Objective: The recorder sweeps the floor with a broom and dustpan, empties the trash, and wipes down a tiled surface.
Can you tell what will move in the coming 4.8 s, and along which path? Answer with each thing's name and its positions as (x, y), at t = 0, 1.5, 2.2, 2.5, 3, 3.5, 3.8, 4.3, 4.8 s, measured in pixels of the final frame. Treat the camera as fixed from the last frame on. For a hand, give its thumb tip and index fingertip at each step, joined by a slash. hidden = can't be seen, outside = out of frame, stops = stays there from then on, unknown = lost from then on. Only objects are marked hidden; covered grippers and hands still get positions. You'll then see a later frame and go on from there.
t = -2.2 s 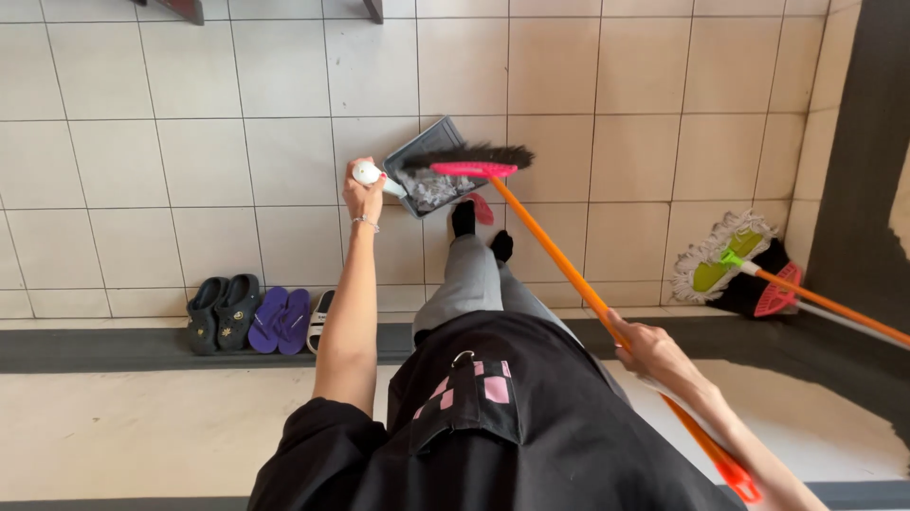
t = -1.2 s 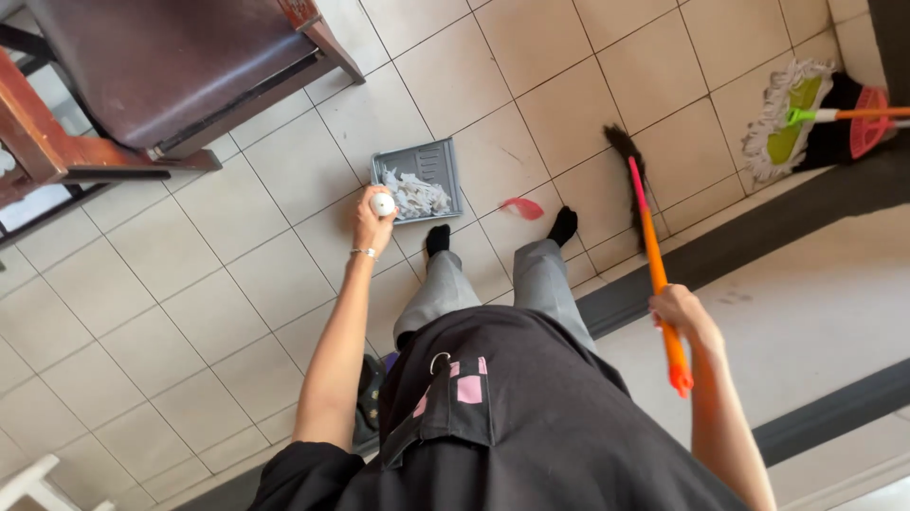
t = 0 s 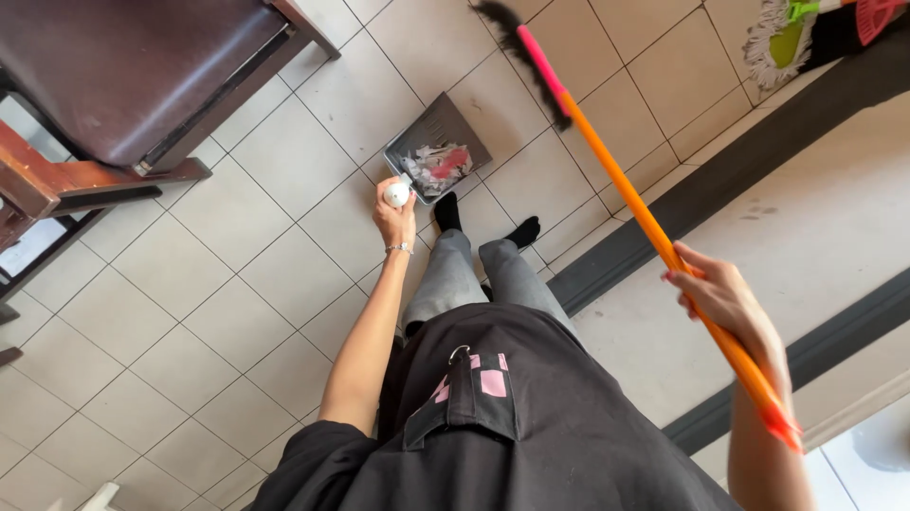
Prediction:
broom with orange handle and black bristles: (614, 173) (552, 175) (544, 215) (530, 179) (514, 236) (485, 165) (462, 236) (503, 222) (554, 236)
gray dustpan with long white handle: (431, 156) (395, 186) (386, 188) (373, 197) (370, 195) (353, 204) (347, 215) (335, 218) (328, 247)
red plastic wrapper: (451, 163) (435, 188) stops
pile of crumpled white paper scraps: (428, 166) (399, 198) (391, 196) (380, 203) (378, 200) (360, 208) (353, 220) (340, 223) (330, 252)
left hand: (415, 192)/(398, 181) (372, 221)/(354, 213) (348, 238)/(330, 230) (344, 247)/(326, 240) (343, 243)/(323, 239) (317, 259)/(298, 254) (315, 260)/(296, 255) (302, 279)/(286, 274) (298, 284)/(280, 276)
right hand: (670, 273)/(678, 243) (576, 255)/(577, 244) (607, 300)/(606, 264) (560, 254)/(565, 229) (574, 305)/(569, 268) (534, 246)/(530, 217) (529, 282)/(510, 258) (569, 300)/(566, 262) (599, 294)/(598, 263)

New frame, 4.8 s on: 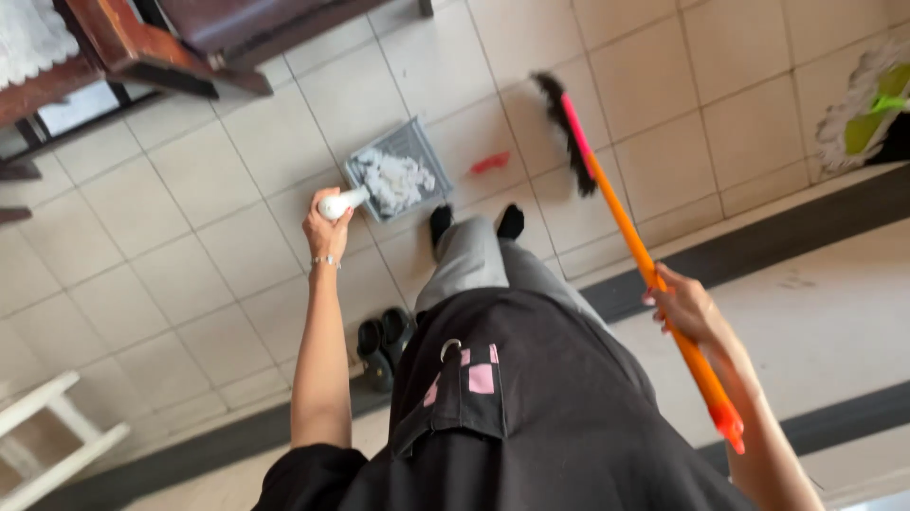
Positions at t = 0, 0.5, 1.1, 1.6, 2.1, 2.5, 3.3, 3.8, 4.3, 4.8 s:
broom with orange handle and black bristles: (623, 223) (489, 247) (501, 264) (553, 277) (508, 276) (466, 270) (421, 266) (522, 216) (670, 141) (838, 43)
gray dustpan with long white handle: (392, 175) (353, 176) (325, 181) (296, 176) (230, 210) (242, 276) (260, 242) (321, 145) outside outside
red plastic wrapper: (491, 163) (491, 163) (339, 228) (328, 232) (328, 232) (328, 232) (275, 247) (384, 148) (506, 41) outside
pile of crumpled white paper scraps: (392, 180) (354, 183) (323, 186) (300, 183) (234, 216) (244, 283) (259, 249) (322, 160) (510, 0) outside
left hand: (352, 202)/(339, 188) (330, 201)/(316, 187) (300, 220)/(286, 207) (212, 232)/(194, 222) (141, 289)/(122, 282) (165, 344)/(150, 339) (224, 305)/(210, 299) (260, 197)/(246, 187) (434, 14)/outside outside
right hand: (655, 290)/(659, 262) (487, 314)/(491, 302) (492, 372)/(509, 346) (527, 348)/(537, 331) (480, 336)/(487, 329) (442, 323)/(448, 323) (385, 342)/(398, 316) (519, 313)/(533, 281) (725, 208)/(721, 188) outside

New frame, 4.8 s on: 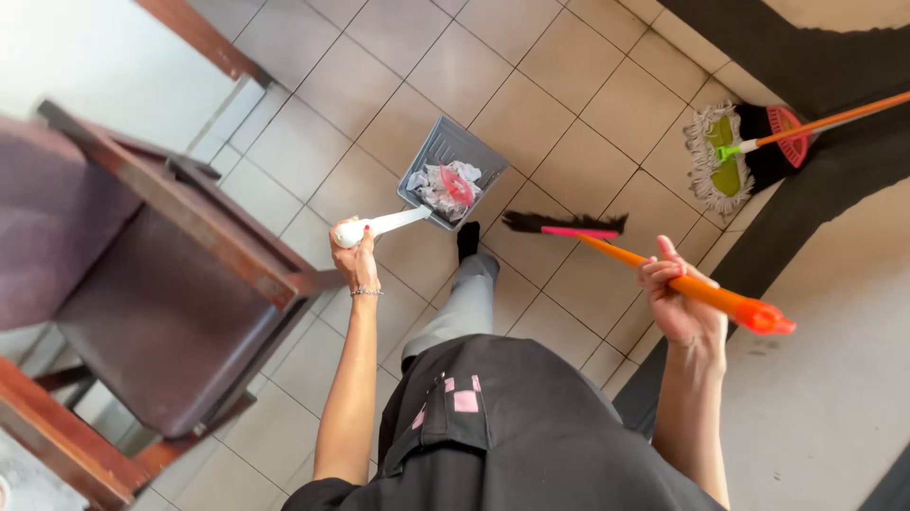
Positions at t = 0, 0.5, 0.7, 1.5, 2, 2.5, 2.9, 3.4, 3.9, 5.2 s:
broom with orange handle and black bristles: (626, 257) (679, 161) (684, 103) outside outside outside outside stops
gray dustpan with long white handle: (445, 179) outside outside outside outside outside outside outside outside outside
red plastic wrapper: (456, 185) (474, 69) (476, 32) outside outside outside outside outside outside hidden
pile of crumpled white paper scraps: (442, 189) (476, 5) outside outside outside outside outside outside outside outside
left hand: (370, 231)/(353, 223) (409, 29)/(392, 19) outside outside outside outside outside outside outside outside
right hand: (676, 255)/(660, 237) (766, 20)/(745, 20) outside outside outside outside outside outside outside outside

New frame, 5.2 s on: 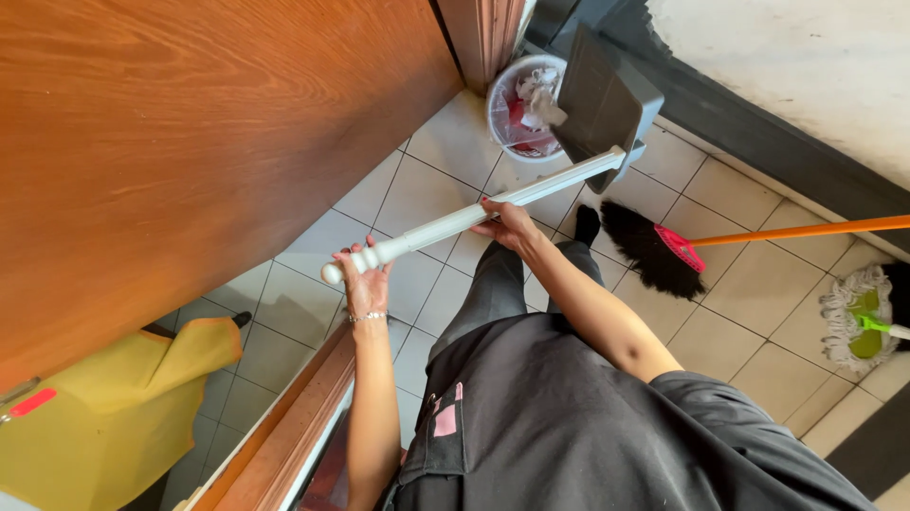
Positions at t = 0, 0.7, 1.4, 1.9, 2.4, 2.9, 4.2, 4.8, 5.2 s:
gray dustpan with long white handle: (597, 121) (593, 119) (746, 155) (689, 145) (659, 138) (619, 113) (616, 101) stops
pile of crumpled white paper scraps: (540, 99) (541, 95) (541, 95) (541, 95) (541, 95) (541, 95) (547, 95) (558, 86) hidden
translucent white trash bag: (528, 109) (528, 109) (528, 109) (528, 109) (528, 109) (528, 109) (544, 101) (551, 86) (550, 90)
left hand: (333, 257)/(347, 253) (332, 274)/(348, 267) (508, 281)/(504, 240) (525, 226)/(526, 216) (501, 166)/(497, 162) (487, 134)/(478, 137) (493, 104)/(496, 104) (514, 95)/(517, 91) (495, 105)/(498, 103)
right hand: (485, 202)/(482, 202) (479, 206)/(476, 207) (624, 206)/(617, 204) (664, 189)/(665, 187) (701, 152)/(687, 157) (697, 115)/(691, 117) (602, 96)/(598, 101) (597, 88)/(592, 93) (617, 92)/(614, 97)

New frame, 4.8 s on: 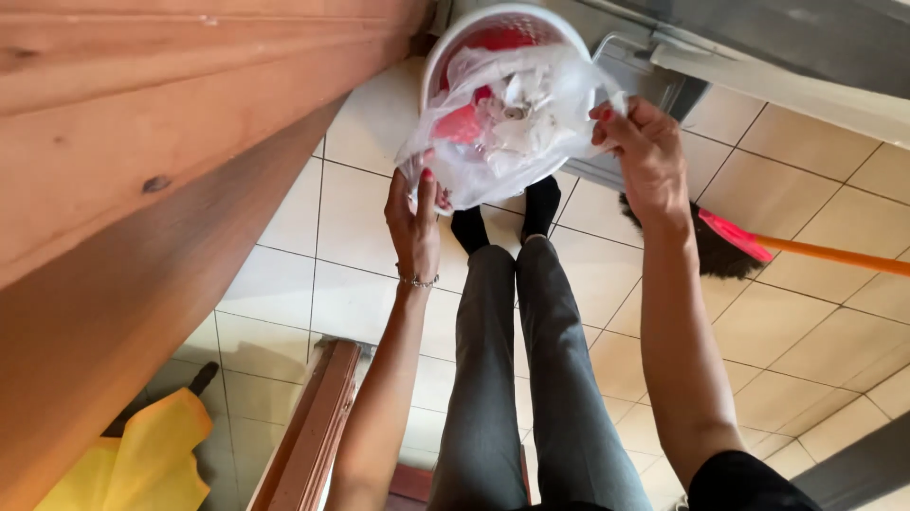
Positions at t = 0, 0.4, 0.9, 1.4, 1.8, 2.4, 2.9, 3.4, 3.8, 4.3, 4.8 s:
translucent white trash bag: (505, 121) (502, 136) (507, 152) (503, 190) (531, 191) (434, 184) (546, 265) (551, 303) (497, 185) (538, 184) (565, 165)
left hand: (425, 168)/(433, 148) (389, 198)/(399, 182) (536, 269)/(539, 259) (479, 184)/(491, 177) (533, 235)/(548, 222) (464, 178)/(464, 184) (544, 247)/(533, 231) (517, 271)/(509, 259) (511, 225)/(509, 236) (502, 228)/(493, 211) (554, 233)/(537, 196)
right hand: (606, 116)/(595, 122) (655, 126)/(646, 126) (526, 221)/(516, 213) (519, 338)/(513, 328) (571, 254)/(618, 180) (524, 341)/(529, 323) (586, 325)/(573, 320) (526, 239)/(520, 232) (525, 255)/(526, 239) (514, 271)/(510, 234) (571, 226)/(581, 195)

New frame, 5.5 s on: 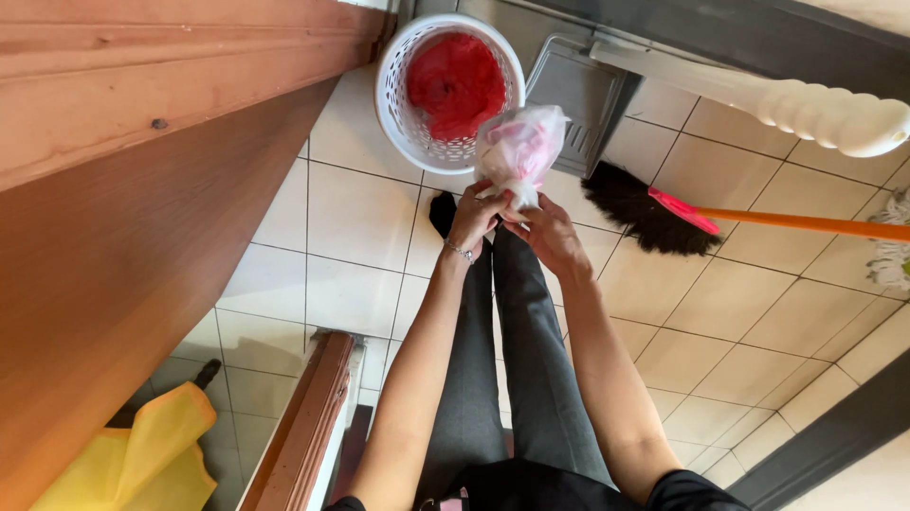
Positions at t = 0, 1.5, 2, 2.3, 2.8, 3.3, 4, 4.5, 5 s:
translucent white trash bag: (519, 148) (570, 148) (539, 102) (529, 103) stops
red plastic bag: (455, 85) (455, 85) (446, 96) (459, 123) (484, 135) (476, 132) (480, 150) (461, 109) (450, 86)
left hand: (507, 195)/(494, 182) (475, 138)/(479, 140) (476, 144)/(477, 142) (479, 185)/(495, 168) (446, 154)/(450, 134) (435, 171)/(429, 151) (413, 149)/(424, 145) (390, 138)/(397, 114) (372, 85)/(376, 100)
right hand: (521, 206)/(513, 191) (569, 171)/(574, 170) (563, 126)/(565, 118) (500, 139)/(508, 127) (543, 154)/(541, 125) (544, 149)/(534, 134) (543, 135)/(539, 131) (538, 75)/(529, 68) (535, 34)/(534, 30)

